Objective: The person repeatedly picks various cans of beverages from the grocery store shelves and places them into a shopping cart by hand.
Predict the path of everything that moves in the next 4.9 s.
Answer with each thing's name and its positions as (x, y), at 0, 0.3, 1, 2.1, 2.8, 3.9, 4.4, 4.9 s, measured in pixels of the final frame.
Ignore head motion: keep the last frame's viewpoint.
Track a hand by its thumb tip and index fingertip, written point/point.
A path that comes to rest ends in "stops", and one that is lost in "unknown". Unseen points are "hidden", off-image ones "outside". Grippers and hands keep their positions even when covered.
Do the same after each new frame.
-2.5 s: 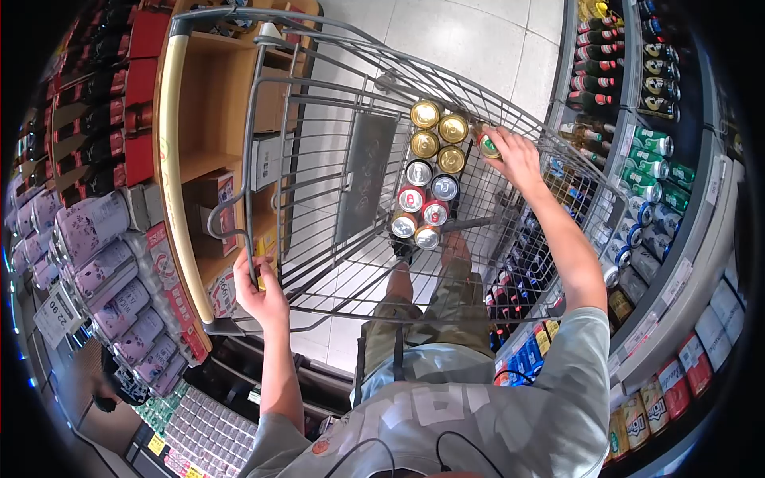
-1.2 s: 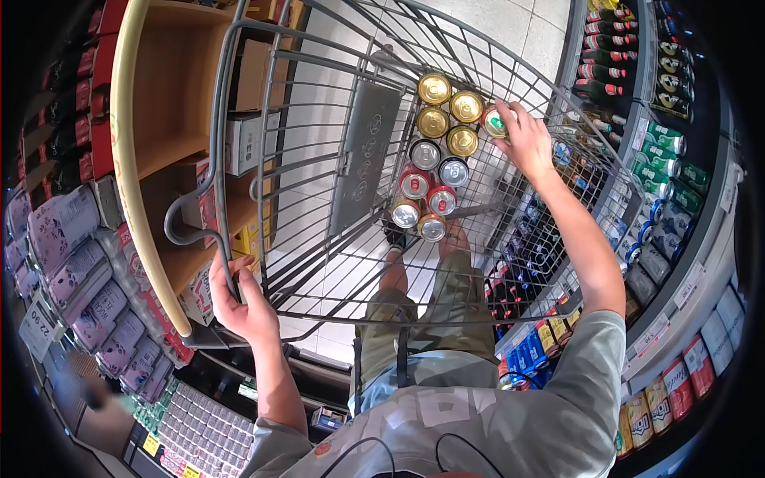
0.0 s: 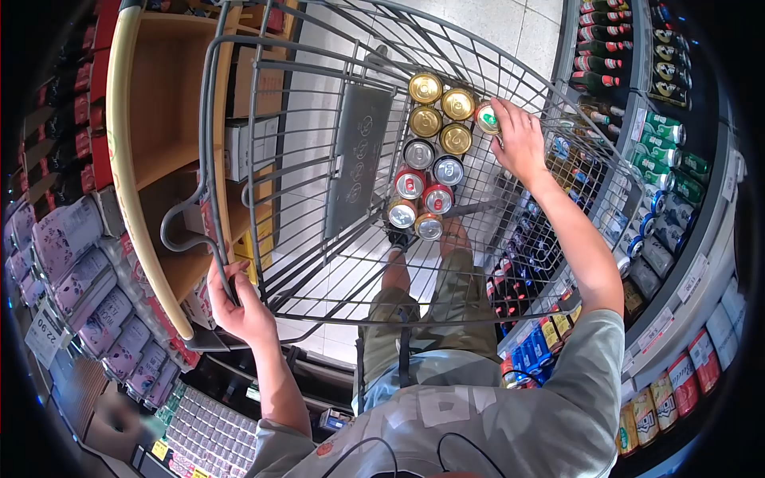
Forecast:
dark green beer can: hidden hidden hidden hidden hidden outside (556, 458) (558, 455)
dark green beer can: hidden hidden hidden hidden hidden outside (539, 463) (539, 461)
left hand: (234, 273)/(222, 254) (235, 274)/(233, 263) (232, 272)/(225, 256) (234, 274)/(233, 263) (244, 275)/(235, 261) outside outside outside
right hand: (498, 139)/(495, 100) (503, 143)/(501, 105) (514, 148)/(521, 112) (509, 151)/(523, 112) (532, 229)/(539, 222) outside (547, 457)/(576, 459) (554, 456)/(577, 455)

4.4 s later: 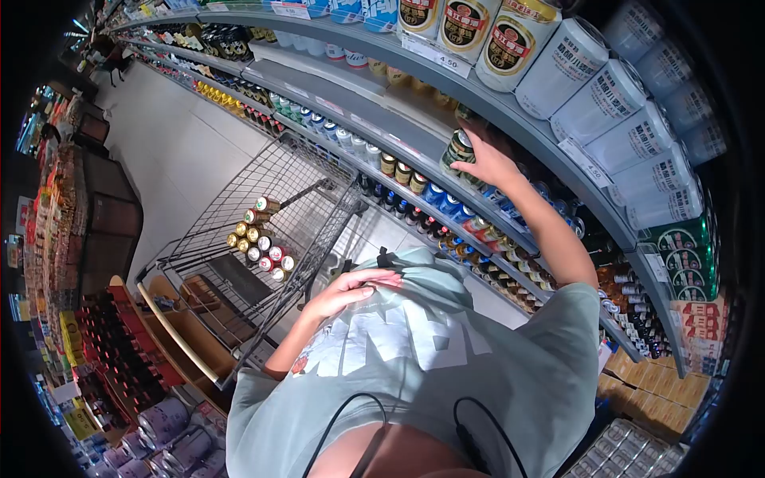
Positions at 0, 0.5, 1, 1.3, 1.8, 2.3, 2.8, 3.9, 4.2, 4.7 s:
dark green beer can: (458, 152) (454, 152) (386, 143) (278, 193) (263, 221) stops
dark green beer can: (473, 174) (472, 175) (408, 161) (294, 202) hidden hidden hidden (278, 213) stops
left hand: (373, 295)/(395, 274) (395, 284)/(410, 264) (358, 237)/(379, 233) (294, 222)/(325, 213) (275, 232)/(279, 214) (283, 235)/(283, 217) (279, 237)/(280, 218) (271, 230)/(275, 211) stops
right hand: (456, 166)/(463, 121) (454, 157)/(461, 122) (400, 151)/(390, 110) (293, 201)/(274, 174) (268, 227)/(254, 218) (275, 230)/(260, 223) (266, 229)/(255, 219) (290, 220)/(288, 205) stops

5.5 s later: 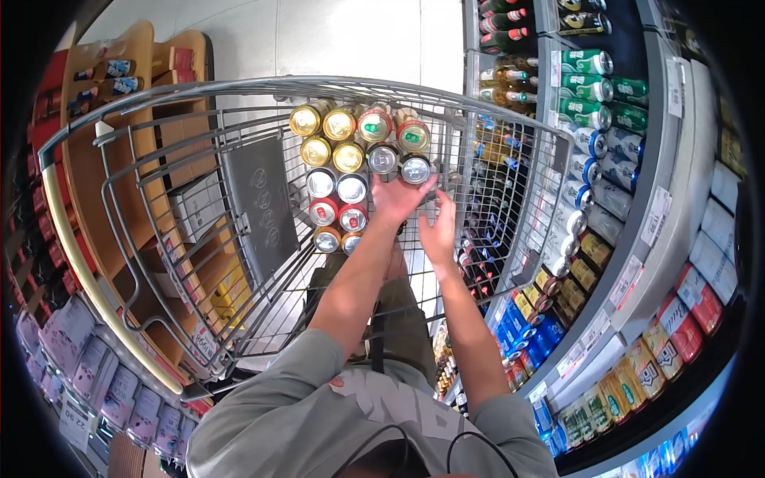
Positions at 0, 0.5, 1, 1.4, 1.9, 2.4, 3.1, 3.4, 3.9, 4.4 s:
blue beer can: hidden hidden (542, 416) (542, 416) (542, 416) (539, 418) (541, 393) (546, 402) (509, 382) (410, 246)
blue beer can: hidden hidden (533, 428) (533, 428) (533, 428) (532, 430) (530, 423) (536, 424) (526, 446) (461, 289)
left hand: (374, 165)/(413, 156) (393, 211)/(404, 206) (451, 362)/(460, 351) (465, 437)/(470, 424) (457, 471)/(462, 456) (528, 455)/(546, 457) (532, 424)/(547, 423) (535, 433)/(546, 439) (487, 431)/(522, 436) (396, 291)/(431, 278)
right hand: (422, 214)/(438, 191) (434, 292)/(437, 288) (494, 428)/(497, 426) (497, 438)/(500, 436) (504, 450)/(506, 450) (524, 445)/(550, 445) (524, 438)/(545, 433) (527, 438)/(546, 435) (516, 464)/(543, 464) (465, 321)/(491, 295)

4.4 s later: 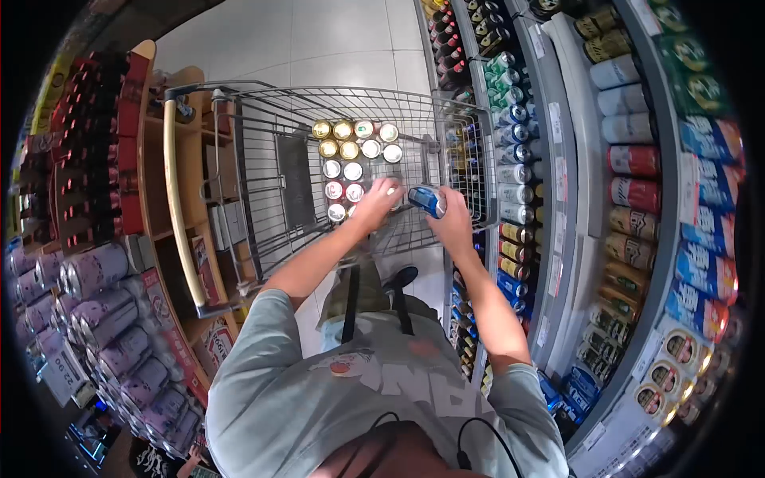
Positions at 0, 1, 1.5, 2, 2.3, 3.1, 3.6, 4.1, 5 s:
blue beer can: (393, 195) (377, 181) (377, 179) (376, 178) (377, 177) (379, 170) stops
blue beer can: (427, 201) (396, 176) stops
left hand: (383, 209)/(403, 190) (377, 179)/(381, 164) (374, 177)/(380, 159) (372, 177)/(378, 162) (371, 177)/(378, 161) (410, 192)/(407, 184) (472, 367)/(475, 368) (481, 428)/(470, 426) (545, 411)/(559, 408)
right hand: (432, 215)/(442, 187) (388, 178)/(403, 161) (385, 179)/(402, 163) (383, 178)/(403, 164) (383, 179)/(405, 161) (414, 191)/(427, 176) (450, 364)/(448, 361) (479, 411)/(480, 401) (543, 417)/(551, 413)

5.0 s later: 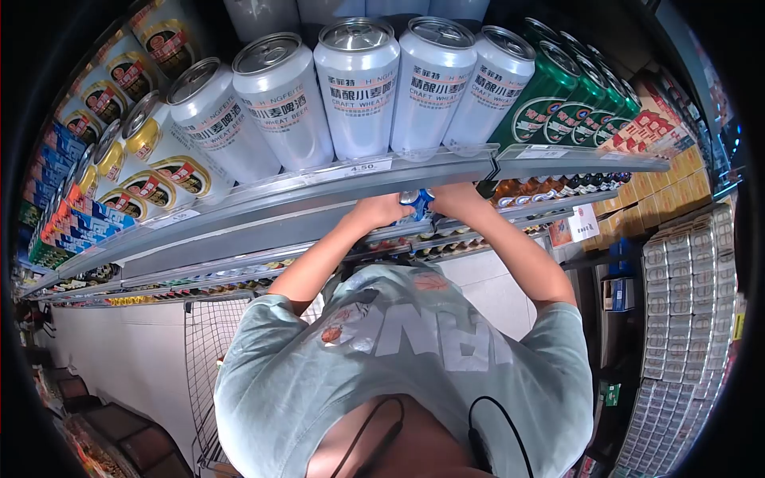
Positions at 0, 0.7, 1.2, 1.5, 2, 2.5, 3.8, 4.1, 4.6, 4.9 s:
blue beer can: (409, 204) (409, 202) (401, 204) (367, 257) (299, 402) (254, 399) (260, 376) stops
blue beer can: (427, 203) (424, 203) (419, 207) (402, 241) (305, 371) (240, 390) (263, 357) stops
left hand: (411, 212)/(411, 182) (408, 211)/(411, 186) (397, 228)/(399, 190) (372, 280)/(358, 252) (309, 415)/(279, 412) (258, 407)/(235, 408) (259, 382)/(246, 377) stops
right hand: (433, 201)/(429, 186) (416, 193)/(412, 173) (429, 225)/(420, 185) (420, 255)/(403, 224) (315, 378)/(289, 361) (243, 394)/(222, 381) (265, 367)/(257, 350) stops

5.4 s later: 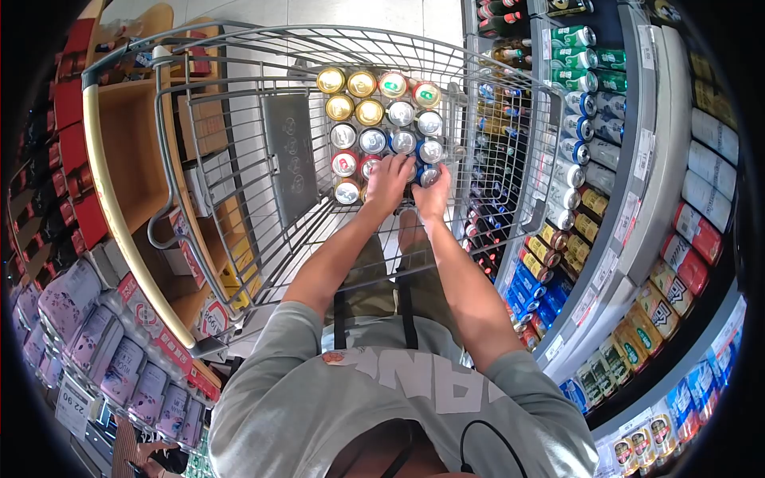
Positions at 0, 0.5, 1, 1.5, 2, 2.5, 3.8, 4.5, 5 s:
white wheat beer can: (572, 468) (572, 468) (572, 468) (572, 468) (572, 468) (572, 468) (571, 468) (569, 476) outside
white wheat beer can: (559, 474) (559, 474) (559, 474) (559, 474) (559, 474) (559, 474) (560, 474) outside outside
left hand: (401, 183)/(412, 158) (403, 185)/(411, 159) (408, 208)/(416, 191) (421, 280)/(418, 262) (424, 318)/(435, 289) (478, 463)/(487, 459) outside outside outside
right hand: (413, 183)/(442, 164) (417, 185)/(444, 165) (428, 190)/(458, 171) (464, 283)/(473, 269) (458, 368)/(465, 363) (467, 441)/(465, 437) outside outside outside

